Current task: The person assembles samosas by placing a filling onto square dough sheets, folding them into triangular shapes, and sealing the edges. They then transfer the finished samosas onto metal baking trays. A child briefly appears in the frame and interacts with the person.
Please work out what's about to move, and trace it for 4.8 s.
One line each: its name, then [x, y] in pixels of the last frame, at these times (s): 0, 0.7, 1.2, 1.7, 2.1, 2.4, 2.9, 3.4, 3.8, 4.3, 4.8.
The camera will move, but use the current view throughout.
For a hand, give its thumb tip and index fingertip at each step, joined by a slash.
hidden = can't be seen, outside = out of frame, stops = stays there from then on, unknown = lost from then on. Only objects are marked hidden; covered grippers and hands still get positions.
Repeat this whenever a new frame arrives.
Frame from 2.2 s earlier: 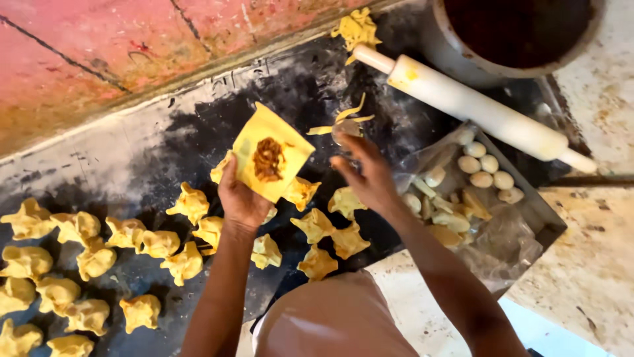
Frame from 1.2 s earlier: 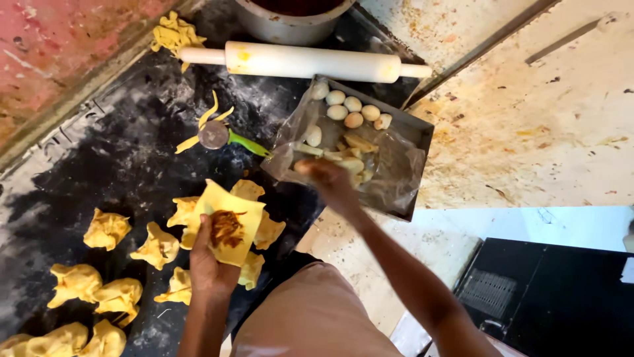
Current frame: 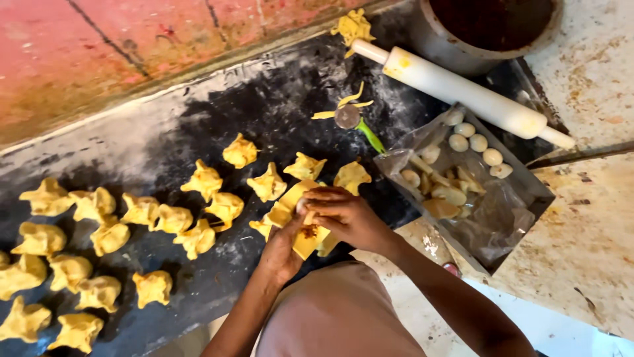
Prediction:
yellow dough sheet with filling (samosa): [302, 220] [226, 269] [198, 285] [185, 290] [204, 267] [230, 269] [272, 218] [255, 227] [240, 220] [239, 232] [242, 243]
small peeled boiled egg: [306, 209] [225, 250] [196, 275] hidden hidden hidden hidden hidden hidden hidden hidden
left hand: [303, 211]/[309, 201] [233, 259]/[241, 241] [196, 286]/[202, 260] [175, 288]/[194, 272] [211, 280]/[214, 253] [228, 275]/[240, 249] [272, 239]/[281, 208] [259, 229]/[267, 208] [231, 223]/[246, 203] [234, 244]/[247, 218] [239, 259]/[245, 225]
right hand: [319, 219]/[309, 201] [238, 277]/[228, 262] [217, 327]/[196, 323] [183, 306]/[182, 270] [225, 282]/[225, 263] [279, 308]/[282, 281] [290, 209]/[294, 186] [263, 214]/[266, 205] [235, 254]/[239, 230] [244, 256]/[244, 244] [245, 263]/[257, 240]

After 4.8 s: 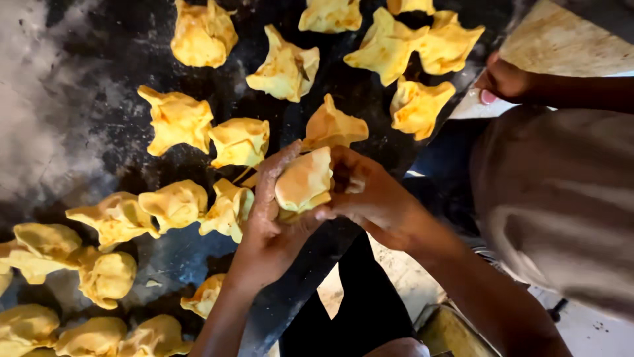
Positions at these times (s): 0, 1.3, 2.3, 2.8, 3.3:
yellow dough sheet with filling (samosa): [303, 181] [280, 172] [256, 182] [267, 180] [183, 175]
left hand: [318, 207]/[295, 152] [288, 185]/[285, 158] [257, 186]/[239, 141] [266, 193]/[254, 156] [173, 180]/[162, 140]
right hand: [324, 207]/[317, 166] [310, 198]/[312, 189] [311, 188]/[302, 166] [304, 210]/[301, 201] [311, 191]/[308, 176]

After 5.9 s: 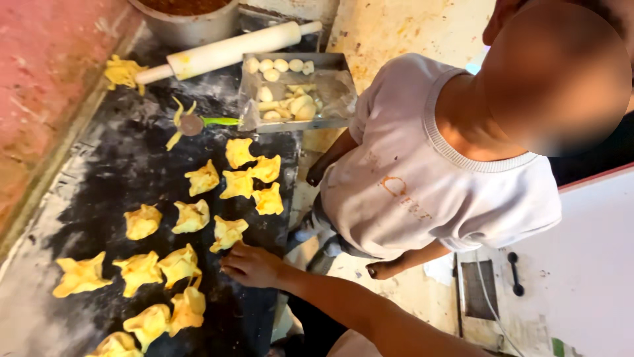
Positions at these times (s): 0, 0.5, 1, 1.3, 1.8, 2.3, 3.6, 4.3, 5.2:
thin yellow dough trimmings: [179, 120] [179, 120] [179, 120] [179, 120] [179, 120] [157, 74] hidden hidden hidden
right hand: [224, 272]/[222, 264] [262, 234]/[311, 175] [306, 154]/[387, 84] [235, 76]/[236, 56] [204, 122]/[193, 117] [176, 88]/[161, 81] outside outside outside

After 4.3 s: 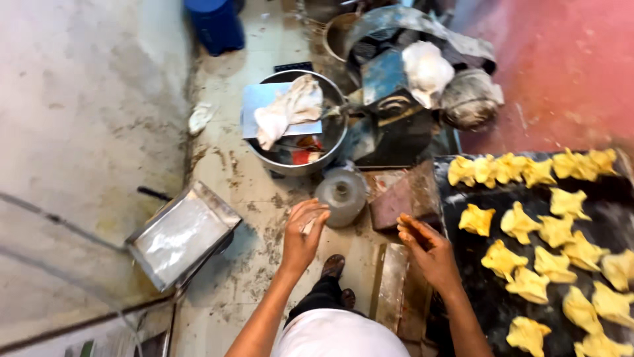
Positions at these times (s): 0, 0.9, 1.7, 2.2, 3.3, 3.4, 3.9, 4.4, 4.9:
left hand: [325, 217]/[326, 212] [212, 167]/[212, 166] [205, 50]/[209, 44] outside outside outside outside outside outside
right hand: [402, 236]/[403, 218] [271, 170]/[270, 153] [254, 63]/[256, 54] outside outside outside outside outside outside/[321, 1]

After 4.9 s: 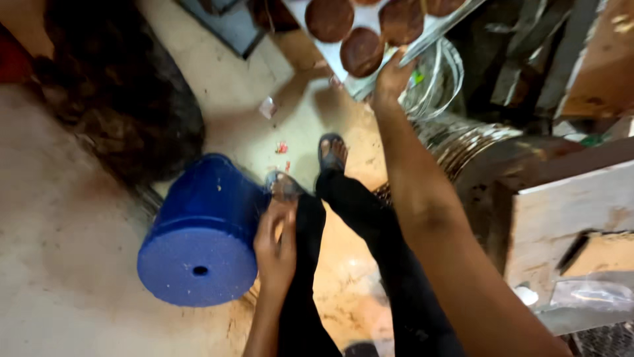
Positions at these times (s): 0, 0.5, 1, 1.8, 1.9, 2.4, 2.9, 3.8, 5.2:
metal baking tray with many dark buns: [376, 18] [290, 80] [150, 106] [173, 73] stops
brownish metal baking tray: hidden outside outside [255, 53] [206, 79] [134, 157] [103, 168] outside hidden
left hand: [291, 217]/[291, 209] [249, 175]/[260, 169] [193, 171]/[197, 169] [141, 101]/[127, 85] [144, 124]/[136, 113] [92, 226]/[82, 219] [54, 239]/[76, 237] outside unknown
right hand: [400, 45]/[408, 51] [357, 185]/[358, 176] [351, 39]/[348, 42] [333, 117]/[332, 111] [317, 119]/[313, 115] [359, 41]/[358, 46] [384, 15]/[376, 20] [255, 142]/[213, 106] unknown

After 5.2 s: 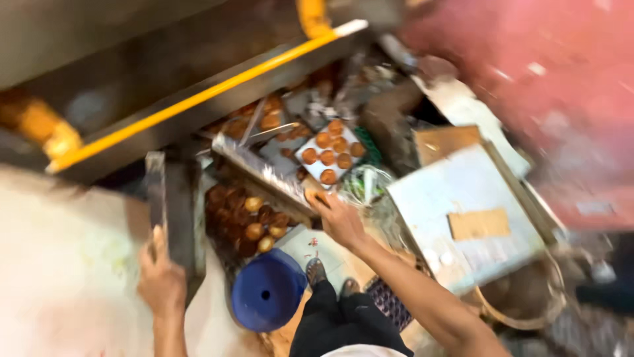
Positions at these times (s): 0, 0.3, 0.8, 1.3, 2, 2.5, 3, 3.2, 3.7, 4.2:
brownish metal baking tray: [176, 223] [230, 240] [409, 330] outside outside outside outside outside outside outside
grey stained metal baking tray: [269, 183] [481, 343] hidden hidden hidden hidden hidden hidden hidden hidden
left hand: [165, 260]/[157, 230] [204, 268]/[210, 235] [360, 318]/[394, 312] [505, 349]/[525, 335] outside outside outside outside outside outside
right hand: [325, 214]/[309, 196] [436, 354]/[438, 316] outside outside outside outside outside outside outside outside

